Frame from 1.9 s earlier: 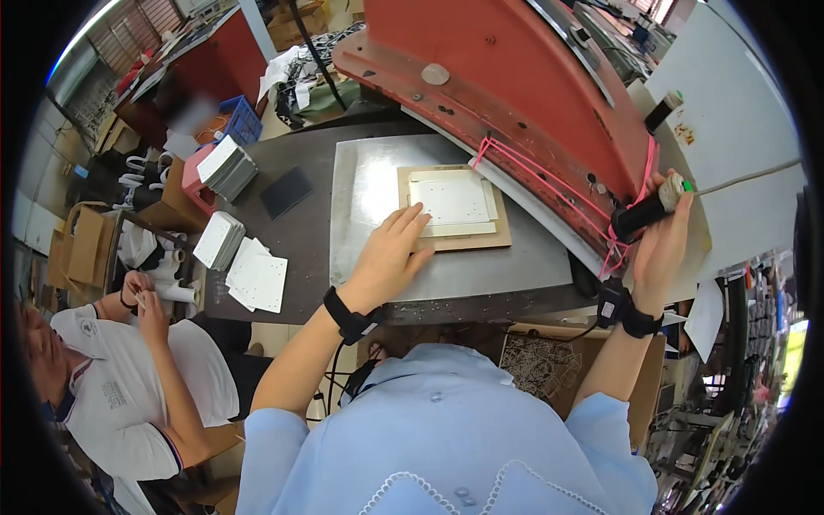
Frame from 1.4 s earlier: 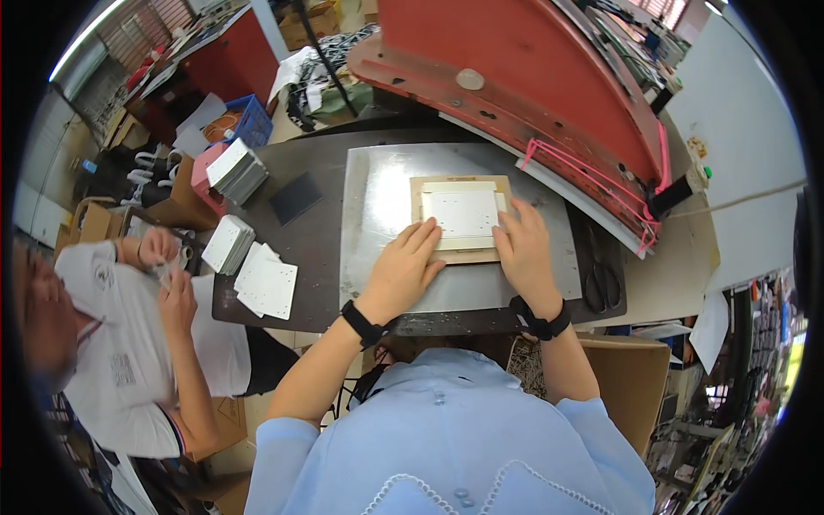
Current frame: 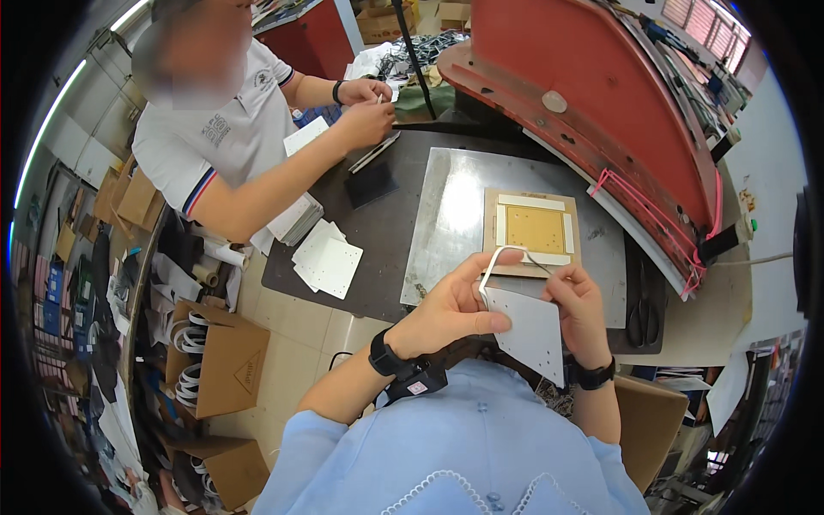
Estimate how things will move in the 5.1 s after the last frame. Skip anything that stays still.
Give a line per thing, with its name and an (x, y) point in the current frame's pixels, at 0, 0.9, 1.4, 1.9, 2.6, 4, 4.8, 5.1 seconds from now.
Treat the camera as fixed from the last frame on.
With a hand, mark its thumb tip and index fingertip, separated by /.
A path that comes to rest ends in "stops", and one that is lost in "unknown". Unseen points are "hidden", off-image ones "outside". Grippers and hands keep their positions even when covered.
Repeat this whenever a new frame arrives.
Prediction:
wooden cutting die with yellow centre: (533, 230) (533, 230) (533, 230) (533, 230) (499, 270) (497, 253) (503, 274) (474, 365)
white punched card: (528, 330) (460, 342) (346, 249) (332, 264) stops
thin white card border offcut: (521, 257) (505, 305) (526, 355) hidden hidden hidden hidden hidden
left hand: (509, 320)/(515, 264) (443, 318)/(446, 315) (336, 245)/(345, 238) (404, 266)/(404, 245) (431, 300)/(429, 271) (424, 250)/(440, 241) (433, 303)/(438, 277) (398, 387)/(410, 356)
right hand: (555, 281)/(554, 281) (556, 295)/(557, 293) (566, 338)/(563, 332) (623, 340)/(629, 329) (549, 312)/(553, 284) (567, 282)/(551, 263) (570, 313)/(556, 296) (552, 380)/(536, 366)

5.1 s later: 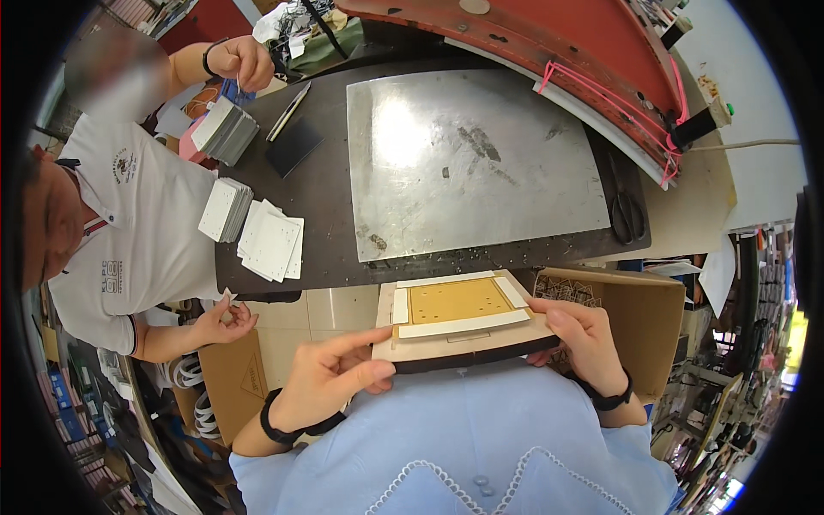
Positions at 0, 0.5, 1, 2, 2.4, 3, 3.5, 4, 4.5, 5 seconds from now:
wooden cutting die with yellow centre: (460, 313) (448, 293) (457, 199) (459, 228) (444, 258) (442, 226) (400, 199) stops
left hand: (383, 363)/(385, 322) (380, 350)/(378, 309) (396, 253)/(395, 223) (385, 284)/(390, 264) (381, 298)/(388, 290) (370, 261)/(369, 251) (350, 274)/(347, 265) (356, 282)/(365, 283) (379, 289)/(383, 287) (386, 292)/(388, 291)
right hand: (553, 307)/(529, 294) (538, 303)/(519, 284) (537, 228)/(522, 211) (535, 272)/(539, 232) (512, 297)/(515, 270) (521, 257)/(516, 242) (495, 267)/(488, 255) (479, 294)/(472, 287) (473, 306)/(466, 299) (478, 302)/(471, 296)

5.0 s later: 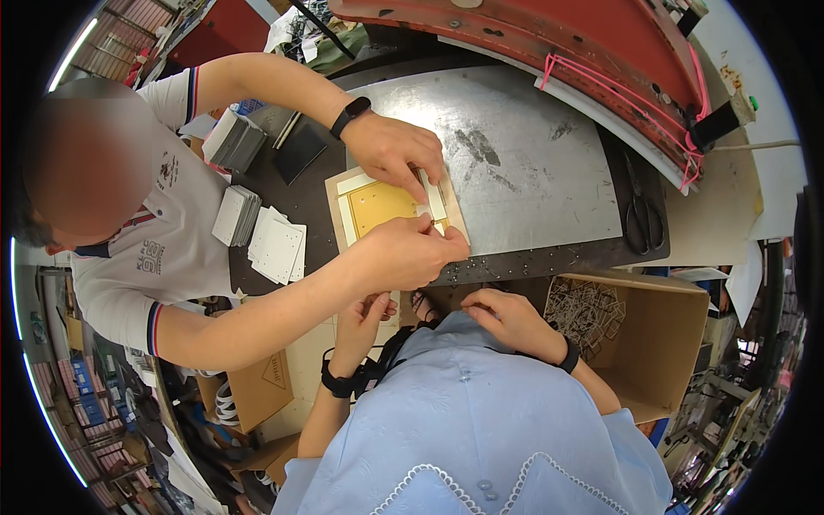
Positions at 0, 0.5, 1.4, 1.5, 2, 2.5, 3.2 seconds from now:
left hand: (386, 297)/(390, 295) (394, 301)/(399, 301) (400, 308)/(403, 303) (400, 308)/(404, 304) (402, 309)/(406, 307) stops

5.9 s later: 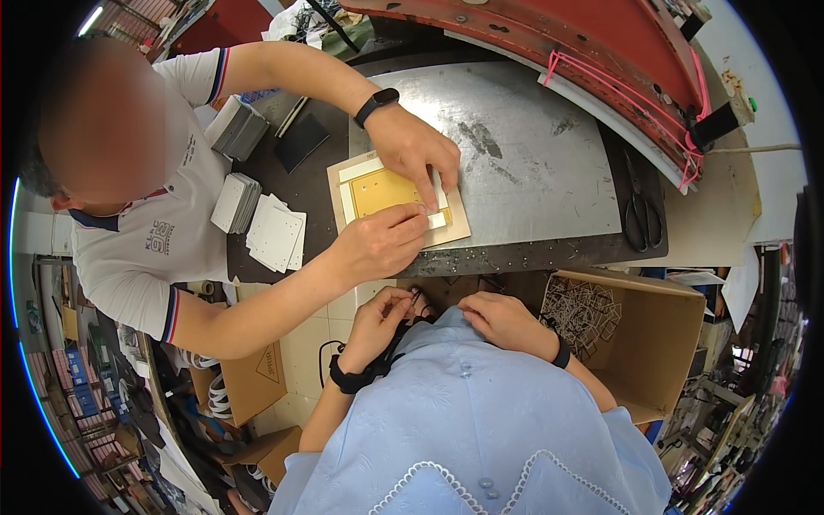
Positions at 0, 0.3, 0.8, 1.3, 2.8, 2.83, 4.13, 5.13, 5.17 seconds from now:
left hand: (407, 303)/(410, 301) (408, 302)/(411, 300) (416, 302)/(417, 298) (394, 351)/(393, 344) (335, 355)/(333, 350) (336, 357)/(334, 352) (359, 361)/(356, 354) (354, 375)/(355, 375) (356, 375)/(357, 376)
right hand: (468, 316)/(464, 308) (468, 316)/(465, 309) (476, 312)/(472, 303) (459, 327)/(450, 323) (436, 359)/(433, 355) (437, 356)/(432, 352) (633, 210)/(634, 202) stops

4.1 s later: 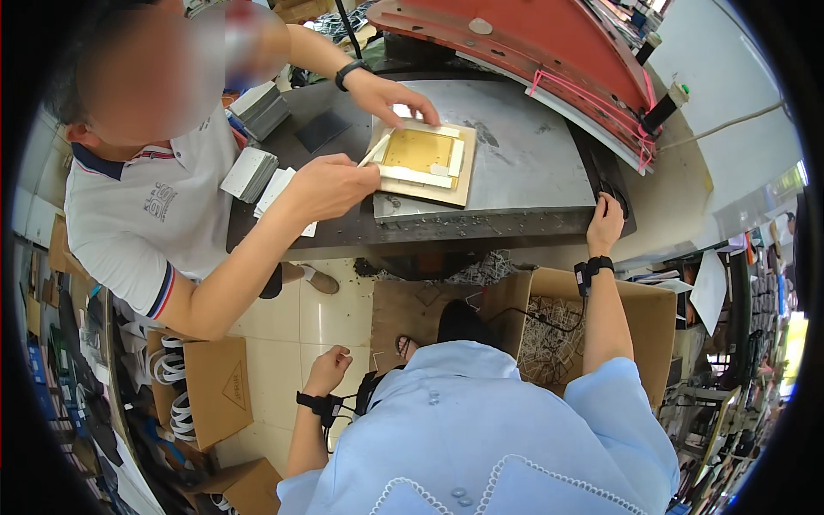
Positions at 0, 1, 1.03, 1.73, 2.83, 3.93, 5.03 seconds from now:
left hand: (349, 359)/(346, 354) (336, 386)/(337, 387) (339, 387)/(339, 388) (384, 404)/(382, 404) (382, 378)/(381, 378) (380, 368)/(380, 369) (342, 355)/(343, 356)
right hand: (602, 198)/(603, 193) (600, 198)/(600, 192) (598, 197)/(599, 190) (576, 191)/(579, 183) (601, 202)/(601, 194) (599, 205)/(600, 196) (615, 267)/(612, 254)

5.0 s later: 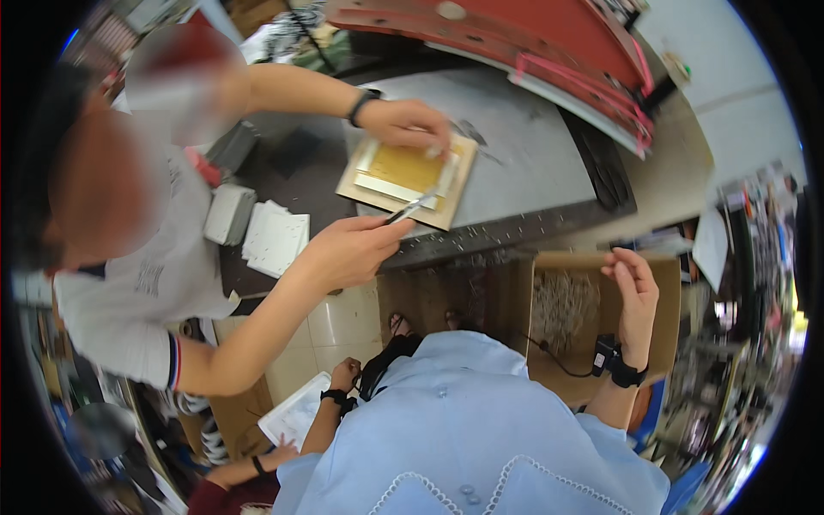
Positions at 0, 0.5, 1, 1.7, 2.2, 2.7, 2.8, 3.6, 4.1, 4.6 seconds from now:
large cardboard box of offcuts: (600, 324) (587, 325) (579, 325) (598, 333) (599, 358) (609, 355) (619, 361) (595, 403) (595, 404) (562, 433)
left hand: (356, 365)/(358, 365) (348, 343)/(350, 344) (368, 323)/(369, 321) (516, 310)/(515, 306) (513, 335)/(518, 314) (490, 299)/(498, 288) (504, 312)/(514, 296) (508, 314)/(511, 307) (496, 313)/(500, 305) (452, 361)/(462, 347)
right hand: (618, 268)/(614, 252) (523, 424)/(521, 423) (522, 399)/(516, 402) (527, 412)/(519, 414) (583, 404)/(578, 411) (585, 416)/(584, 418) (588, 421)/(587, 423) (559, 442)/(562, 444) (560, 456)/(558, 458) (537, 481)/(541, 480)

